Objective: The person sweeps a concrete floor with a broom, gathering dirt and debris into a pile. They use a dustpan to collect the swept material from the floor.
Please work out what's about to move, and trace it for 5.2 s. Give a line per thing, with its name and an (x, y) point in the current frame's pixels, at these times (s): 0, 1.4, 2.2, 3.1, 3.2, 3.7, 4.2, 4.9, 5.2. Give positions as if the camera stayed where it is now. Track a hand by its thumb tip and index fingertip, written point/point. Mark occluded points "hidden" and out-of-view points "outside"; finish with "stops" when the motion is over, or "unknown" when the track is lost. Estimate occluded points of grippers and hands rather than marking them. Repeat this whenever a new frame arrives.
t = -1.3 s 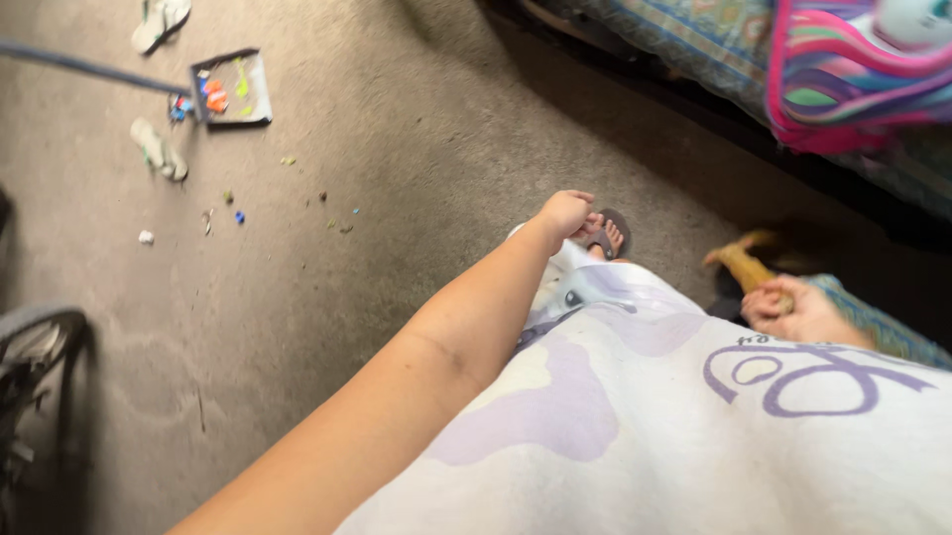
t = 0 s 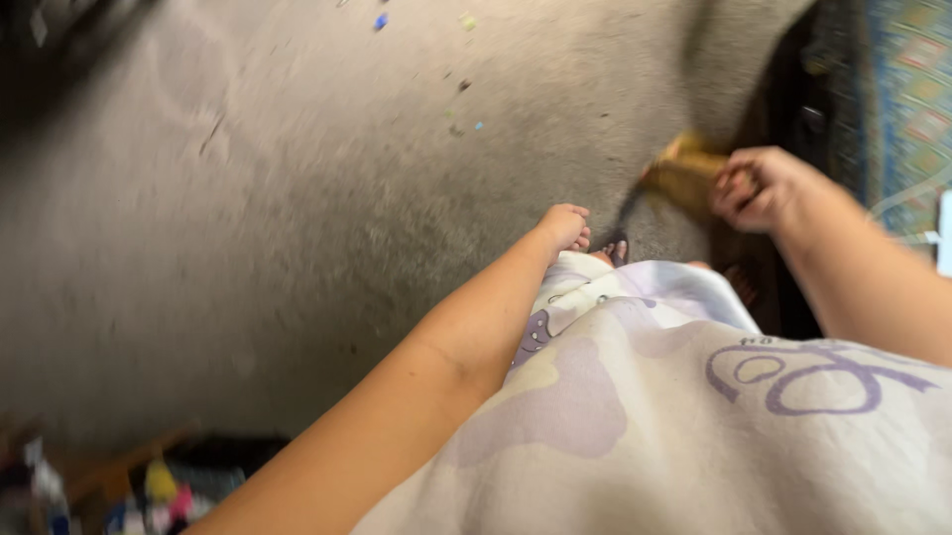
straw broom: (692, 175) (834, 27) (734, 148) (649, 324) (654, 246) outside (588, 293) (534, 405) (542, 312)
left hand: (579, 224)/(588, 212) (781, 301)/(773, 308) (768, 353)/(783, 355) (687, 467)/(705, 462) (677, 453)/(696, 452) (648, 418)/(672, 409) (625, 434)/(649, 427) (572, 311)/(594, 315) (561, 322)/(578, 325)
right hand: (725, 167)/(734, 174) (881, 73)/(890, 84) (810, 107)/(803, 119) (725, 260)/(716, 270) (728, 214)/(723, 218) (717, 494)/(726, 507) (664, 223)/(652, 233) (654, 362)/(664, 367) (618, 239)/(620, 248)

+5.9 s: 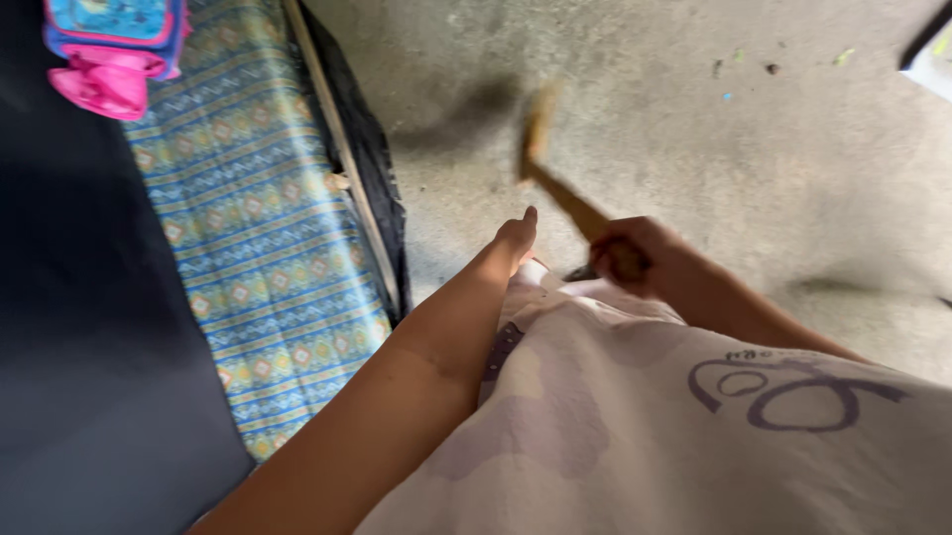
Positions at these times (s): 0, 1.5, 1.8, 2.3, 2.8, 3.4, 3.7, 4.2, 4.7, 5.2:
straw broom: (535, 163) (540, 132) (820, 134) (670, 28) (832, 83) outside (407, 39) (710, 11) outside (800, 21)
left hand: (531, 210)/(525, 231) (509, 158)/(505, 189) (586, 116)/(576, 156) (667, 90)/(648, 131) (610, 82)/(599, 126) (498, 66)/(496, 109) (441, 71)/(442, 110) (459, 43)/(457, 83) (503, 32)/(495, 69) outside/(588, 40)
right hand: (599, 234)/(597, 247) (628, 179)/(620, 184) (852, 184)/(845, 187) (753, 122)/(760, 134) (899, 134)/(890, 133) (564, 64)/(559, 81) (490, 92)/(483, 102) (669, 69)/(672, 73) (498, 31)/(496, 41) (862, 81)/(858, 79)

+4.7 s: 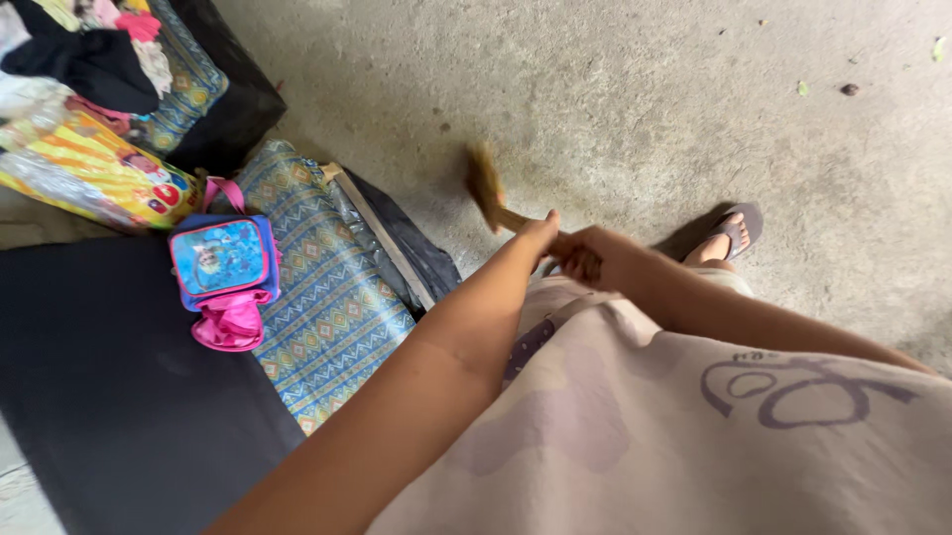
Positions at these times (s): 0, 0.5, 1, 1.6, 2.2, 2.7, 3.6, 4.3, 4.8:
straw broom: (492, 201) (883, 104) (951, 19) outside outside outside outside outside outside
left hand: (557, 207)/(554, 231) (658, 158)/(644, 189) (796, 114)/(767, 150) (868, 82)/(824, 116) outside outside outside outside outside
right hand: (565, 245)/(565, 255) outside outside outside outside outside outside outside outside

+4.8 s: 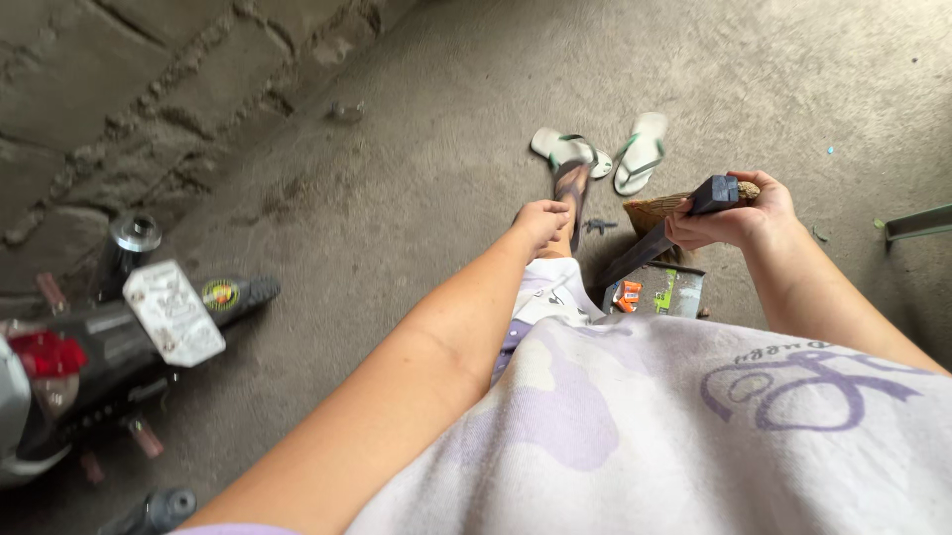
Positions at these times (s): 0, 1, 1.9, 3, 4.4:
straw broom: (662, 214) outside outside outside hidden
long-handled dark dustpan: (654, 291) (737, 96) outside outside outside
left hand: (570, 214)/(571, 208) outside outside outside outside
right hand: (739, 170)/(686, 215) outside outside unknown

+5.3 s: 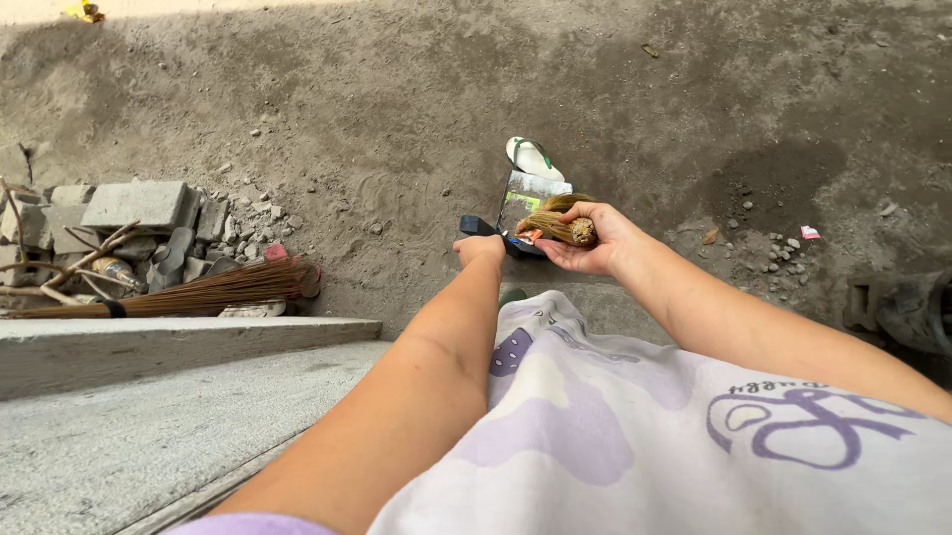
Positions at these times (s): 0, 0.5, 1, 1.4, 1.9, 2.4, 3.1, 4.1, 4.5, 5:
straw broom: (558, 220) (769, 416) outside outside outside outside outside outside outside outside
left hand: (495, 242)/(466, 247) (720, 351)/(700, 357) outside outside outside outside outside outside outside outside
right hand: (564, 216)/(547, 226) (780, 437)/(766, 431) outside outside outside outside outside outside outside outside

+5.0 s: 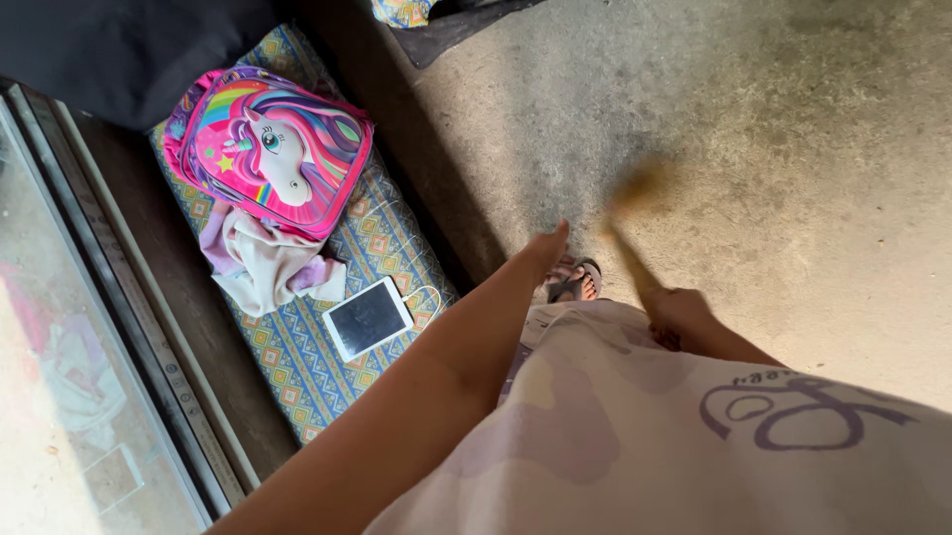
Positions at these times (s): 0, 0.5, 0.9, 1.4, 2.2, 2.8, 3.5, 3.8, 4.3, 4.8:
straw broom: (625, 223) (566, 197) (799, 286) (482, 19) (808, 106) (785, 124) outside (931, 141) outside outside
left hand: (566, 221)/(571, 251) (538, 191)/(546, 217) (575, 130)/(579, 160) (561, 64)/(548, 92) (648, 43)/(620, 68) (770, 78)/(722, 100) (899, 165)/(844, 172) (939, 144)/(870, 155) (918, 62)/(845, 79) outside
right hand: (651, 290)/(653, 304) (643, 255)/(654, 279) (754, 287)/(740, 305) (551, 76)/(560, 94) (732, 149)/(703, 164) (793, 211)/(780, 209) (927, 232)/(915, 239) (889, 242)/(873, 234) (924, 261)/(899, 267) (883, 56)/(876, 54)

